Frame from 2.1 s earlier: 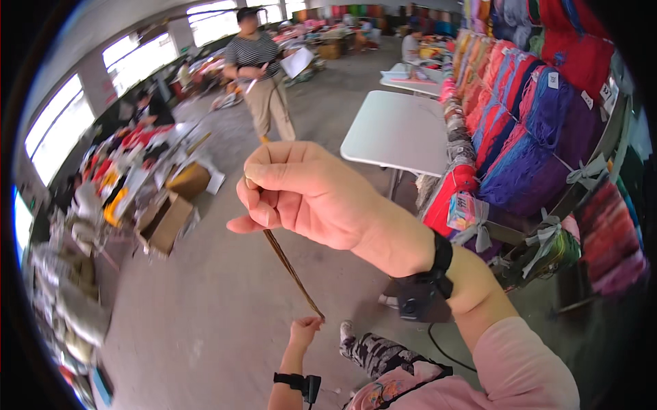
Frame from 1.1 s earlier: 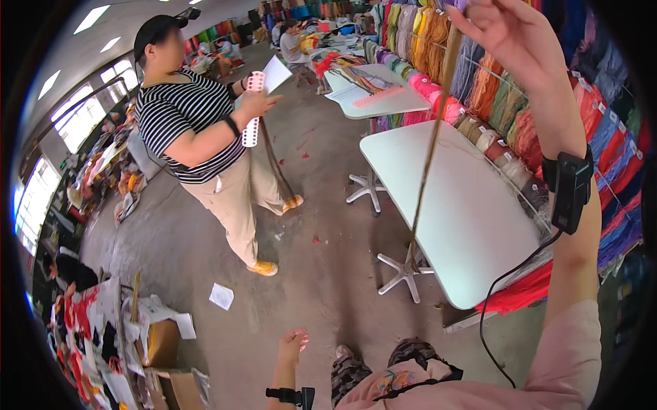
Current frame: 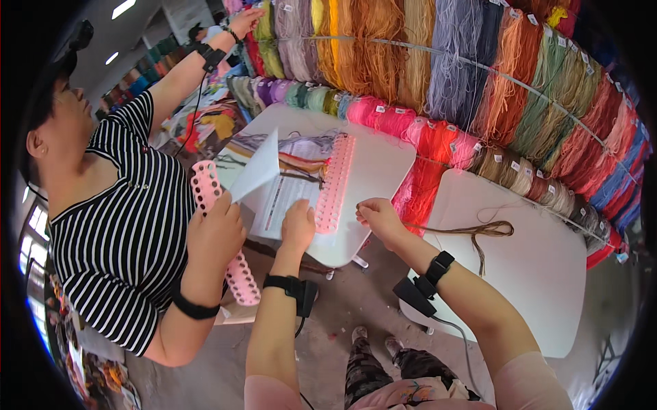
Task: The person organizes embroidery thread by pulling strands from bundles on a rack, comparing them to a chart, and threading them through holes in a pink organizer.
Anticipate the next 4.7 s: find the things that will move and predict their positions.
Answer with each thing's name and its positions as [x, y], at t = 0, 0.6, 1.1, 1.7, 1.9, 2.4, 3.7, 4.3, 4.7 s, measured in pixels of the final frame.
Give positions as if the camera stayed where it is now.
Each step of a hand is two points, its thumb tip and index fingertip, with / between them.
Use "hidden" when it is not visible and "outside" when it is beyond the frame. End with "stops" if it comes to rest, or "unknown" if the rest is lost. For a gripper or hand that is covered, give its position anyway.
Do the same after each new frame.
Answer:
olive-brown thread bunch: [467, 230] [429, 221] [420, 221] [414, 222] [418, 223] [408, 221] [415, 257] [556, 355] [572, 369]
pink thread organizer with threads: [335, 184] [341, 197] [336, 197] [338, 199] [337, 197] [333, 199] [465, 189] hidden [597, 366]
printed color chart sheets: [293, 200] [293, 200] [293, 200] [293, 200] [293, 200] [293, 200] [326, 227] [540, 339] [591, 348]
left hand: [312, 213]/[309, 206] [344, 224]/[344, 229] [342, 219]/[342, 224] [322, 224]/[326, 225] [320, 221]/[324, 223] [334, 231]/[341, 227] [289, 265]/[296, 260] [426, 356]/[433, 344] [503, 365]/[507, 356]
right hand: [357, 211]/[355, 211] [350, 223]/[351, 212] [343, 230]/[346, 219] [344, 230]/[348, 216] [341, 231]/[344, 216] [351, 227]/[350, 216] [470, 233]/[469, 224] unknown

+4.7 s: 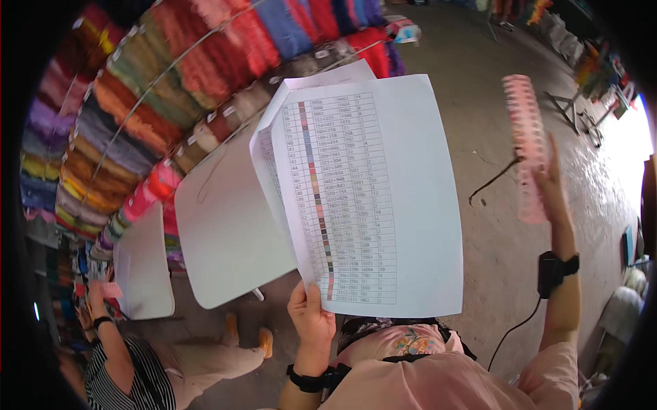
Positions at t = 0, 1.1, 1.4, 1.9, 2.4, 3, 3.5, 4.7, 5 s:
pink thread organizer with threads: [528, 147] [530, 103] [523, 89] outside outside [308, 158] [302, 160] [310, 148] [310, 148]
printed color chart sheets: [368, 195] [475, 88] [470, 85] [399, 147] [294, 210] [307, 205] stops
left hand: [312, 287]/[317, 273] [462, 152]/[457, 146] [471, 122]/[459, 119] [390, 204]/[383, 195] [284, 248]/[277, 243] [205, 225]/[202, 220] [98, 113]/[100, 110] [197, 68]/[200, 51] [211, 28]/[220, 11]
right hand: [536, 167]/[541, 137] [509, 77]/[498, 76] [499, 70]/[486, 70] outside outside [349, 168]/[332, 162] [315, 188]/[307, 174] [241, 11]/outside [248, 16]/[227, 9]

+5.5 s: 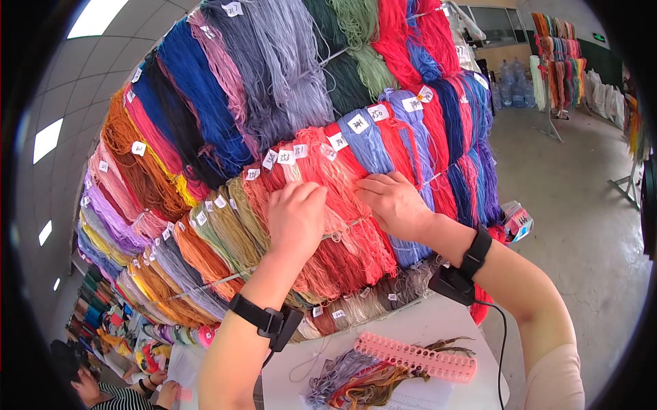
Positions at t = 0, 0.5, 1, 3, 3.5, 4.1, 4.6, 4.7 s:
coral thread strand: hidden [348, 187] [358, 228] [466, 205] [496, 281] [467, 303] [486, 302] [486, 301]
left hand: [320, 204]/[322, 189] [343, 190]/[338, 188] [367, 248]/[365, 253] outside [430, 387]/[432, 382] [430, 373]/[434, 371] [434, 367]/[439, 366] [436, 367]/[441, 367]
right hand: [379, 207]/[361, 195] [383, 205]/[362, 192] [381, 223]/[358, 208] [510, 116]/[508, 120] [441, 344]/[439, 344] [436, 360]/[430, 354] stops

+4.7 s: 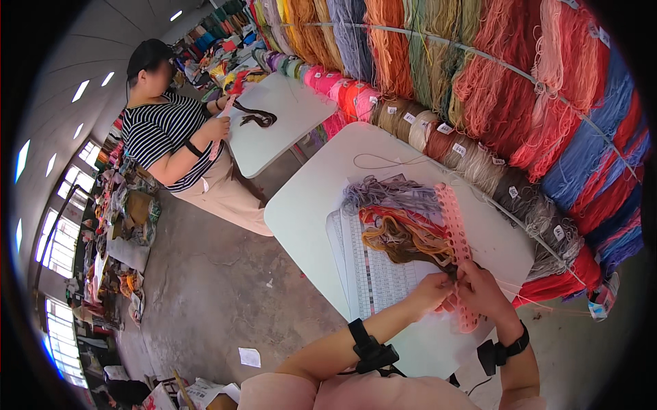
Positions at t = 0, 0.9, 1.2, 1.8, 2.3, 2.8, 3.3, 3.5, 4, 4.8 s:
pink thread organizer with threads: [458, 254] [460, 250] [459, 251] [461, 264] outside outside hidden hidden hidden hidden
printed color chart sheets: [387, 263] [387, 263] [387, 263] [392, 266] [396, 275] [506, 400] outside [550, 405] [595, 357] [617, 251]
coral thread strand: [539, 302] [391, 280] [348, 277] [395, 280] [437, 363] hidden hidden hidden hidden hidden
left hand: [455, 286]/[455, 292] [318, 266]/[317, 277] [232, 259]/[233, 256] [364, 243]/[364, 236] [352, 261]/[365, 253] [479, 393]/[491, 382] outside [556, 398]/[559, 394] [602, 355]/[604, 348] [623, 256]/[619, 251]
right hand: [461, 286]/[464, 276] [449, 298]/[454, 284] [462, 296]/[474, 276] [444, 325]/[466, 316] outside outside outside unknown

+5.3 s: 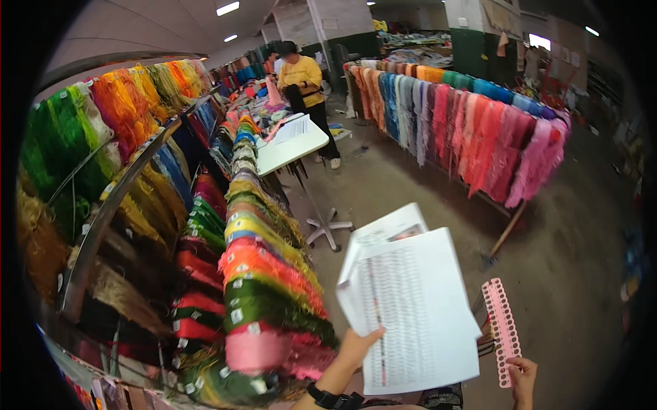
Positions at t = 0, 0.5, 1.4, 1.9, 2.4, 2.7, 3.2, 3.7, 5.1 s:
pink thread organizer with threads: [502, 330] [439, 189] [287, 157] [292, 165] [276, 155] stops
printed color chart sheets: [411, 310] [306, 228] [280, 207] [273, 214] stops
dusty pink thread strand: hidden hidden hidden hidden hidden hidden [198, 91] [200, 87] [235, 98]
left hand: [383, 331]/[380, 321] [309, 226]/[299, 225] [290, 177]/[283, 185] [294, 171]/[287, 177] [300, 179]/[295, 184] [320, 180]/[317, 185] [315, 156]/[315, 161] [320, 165]/[322, 171] [272, 114]/[263, 108]
right hand: [512, 367]/[510, 362] [471, 193]/[460, 187] [302, 146]/[294, 148] [307, 150]/[302, 152] [246, 102]/[245, 104] [214, 88]/[213, 90] [198, 91]/[198, 92] [201, 87]/[200, 88] [270, 108]/[268, 108]

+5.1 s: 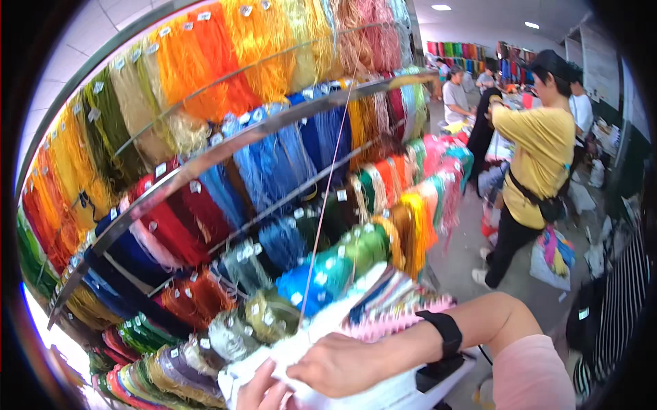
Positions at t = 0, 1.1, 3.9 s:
dusty pink thread strand: [326, 200] outside hidden
right hand: [309, 380]/[308, 375] [463, 398]/[467, 401] [361, 230]/[356, 234]

